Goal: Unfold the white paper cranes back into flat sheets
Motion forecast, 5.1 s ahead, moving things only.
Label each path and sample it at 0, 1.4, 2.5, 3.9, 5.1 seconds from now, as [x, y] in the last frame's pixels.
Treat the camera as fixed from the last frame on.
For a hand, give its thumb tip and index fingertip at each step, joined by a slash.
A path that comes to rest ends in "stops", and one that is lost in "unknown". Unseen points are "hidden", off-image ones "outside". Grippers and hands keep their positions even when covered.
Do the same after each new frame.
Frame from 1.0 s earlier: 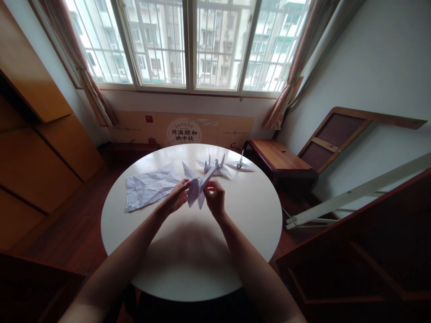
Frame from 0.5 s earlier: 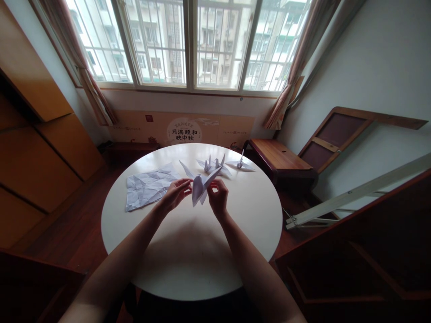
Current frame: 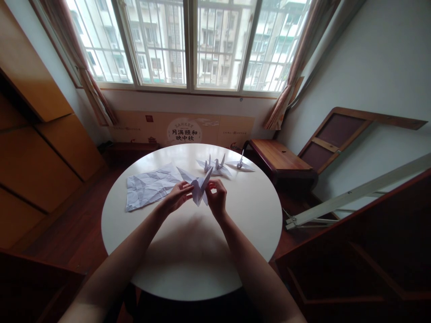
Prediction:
left hand: [194, 186]/[193, 186] [188, 182]/[189, 177] [186, 182]/[188, 179] [192, 189]/[196, 187] [185, 180]/[187, 180]
right hand: [208, 184]/[206, 185] [211, 180]/[212, 179] [208, 184]/[207, 179] [212, 184]/[211, 183] [206, 181]/[210, 179]

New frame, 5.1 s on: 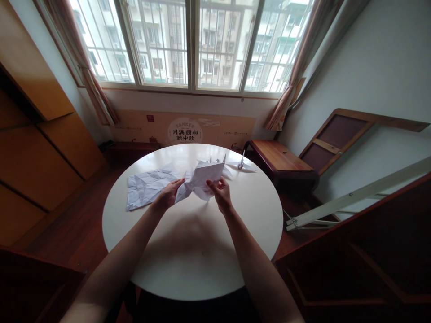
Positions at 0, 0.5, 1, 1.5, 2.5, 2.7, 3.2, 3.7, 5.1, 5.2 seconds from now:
white origami crane paper: [200, 182] [202, 184] [201, 185] [201, 186] [198, 190] [197, 192] [199, 190] stops
left hand: [186, 180]/[188, 180] [185, 181]/[192, 175] [185, 179]/[186, 179] [182, 177]/[185, 179] [183, 181]/[187, 178] [184, 181]/[187, 179] [180, 175]/[182, 179] [180, 175]/[179, 179] [184, 180]/[186, 178] [184, 179]/[185, 177]
right hand: [207, 181]/[211, 179] [211, 178]/[214, 179] [209, 180]/[212, 179] [212, 179]/[213, 178] [205, 183]/[207, 182] [203, 184]/[205, 183] [207, 182]/[208, 181] [212, 179]/[212, 178] [215, 178]/[216, 177] [216, 177]/[216, 176]

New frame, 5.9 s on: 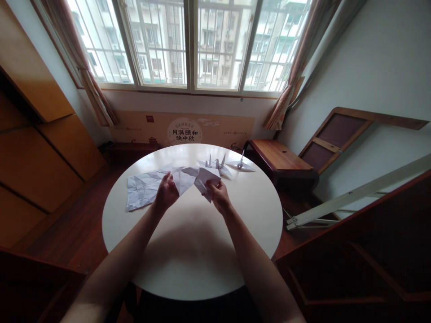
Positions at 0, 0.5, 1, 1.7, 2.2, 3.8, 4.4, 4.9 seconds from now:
white origami crane paper: [192, 180] [194, 181] [195, 182] [196, 182] [194, 185] [192, 185] [195, 189] [194, 191]
left hand: [175, 172]/[180, 173] [195, 187]/[192, 180] [187, 179]/[187, 181] [180, 174]/[179, 176] [181, 175]/[176, 177] [180, 176]/[180, 177] [184, 185]/[181, 181] [184, 180]/[184, 179]
right hand: [206, 181]/[208, 179] [204, 181]/[208, 180] [202, 186]/[204, 180] [199, 187]/[200, 187] [196, 190]/[199, 189] [205, 181]/[202, 180] [213, 179]/[215, 179] [223, 175]/[215, 184]

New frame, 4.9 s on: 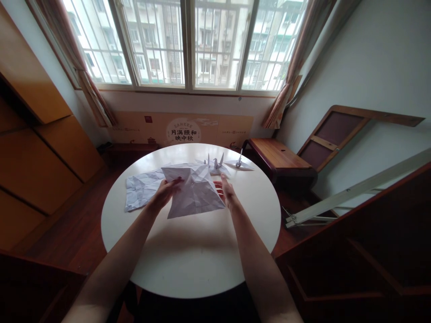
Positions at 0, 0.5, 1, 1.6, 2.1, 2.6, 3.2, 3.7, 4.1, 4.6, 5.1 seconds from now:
white origami crane paper: [193, 190] [192, 189] [177, 176] [154, 185] stops
white origami crane paper: [218, 168] [218, 168] [218, 168] [218, 168] [218, 168] [214, 167] [219, 167] [189, 174] [178, 177] [185, 178] [189, 181]
left hand: [183, 179]/[182, 178] [179, 178]/[173, 186] [162, 171]/[158, 172] [169, 179]/[164, 169] [177, 184]/[171, 176] [179, 186]/[181, 182] [187, 185]/[189, 185] [193, 188]/[189, 177] [188, 183]/[159, 171] [190, 183]/[192, 181] [196, 189]/[198, 186]
right hand: [221, 174]/[213, 183] [211, 180]/[213, 184] [214, 180]/[214, 181] [213, 182]/[213, 182] [215, 173]/[213, 172] [225, 175]/[227, 169] [229, 166]/[230, 164] [210, 180]/[212, 179] [201, 183]/[201, 182] [196, 188]/[202, 173] [196, 185]/[200, 181]

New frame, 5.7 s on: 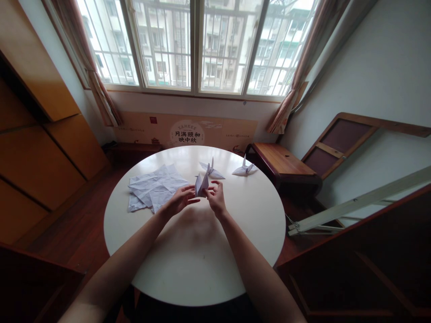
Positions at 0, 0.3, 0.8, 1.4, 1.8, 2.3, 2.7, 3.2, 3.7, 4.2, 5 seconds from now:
white origami crane paper: [201, 185] [199, 186] [199, 186] [198, 185] [199, 185] [196, 186] [193, 189] [192, 185] [192, 187] [194, 186] [181, 178]
left hand: [197, 192]/[200, 187] [198, 193]/[197, 190] [199, 193]/[196, 193] [198, 191]/[195, 190] [197, 189]/[195, 187] [197, 190]/[196, 189] [193, 185]/[190, 185] [191, 182]/[188, 183] [193, 188]/[185, 175] [190, 185]/[195, 181] [182, 179]/[177, 178]
right hand: [204, 188]/[210, 184] [203, 190]/[204, 189] [198, 192]/[202, 190] [200, 190]/[203, 188] [202, 189]/[203, 184] [197, 193]/[197, 192] [195, 199]/[193, 198] [199, 192]/[200, 183] [200, 189]/[200, 187] [197, 195]/[200, 188] [198, 194]/[199, 191]

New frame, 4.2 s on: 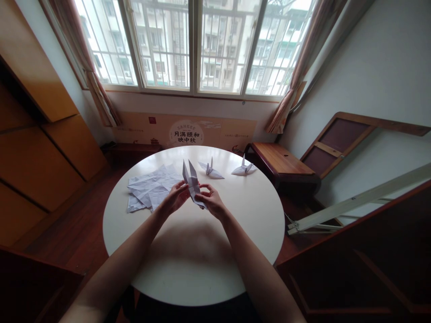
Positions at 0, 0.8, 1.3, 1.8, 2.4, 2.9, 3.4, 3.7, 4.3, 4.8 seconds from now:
white origami crane paper: [193, 186] [180, 179] [180, 179] [180, 179] [181, 179] [196, 192] [198, 190] [200, 190] [198, 187] [195, 187]
left hand: [190, 186]/[194, 181] [182, 180]/[176, 178] [182, 180]/[177, 179] [183, 181]/[177, 180] [182, 180]/[177, 179] [198, 194]/[194, 191] [197, 190]/[189, 184] [200, 198]/[194, 189] [194, 194]/[196, 189] [196, 196]/[193, 193]

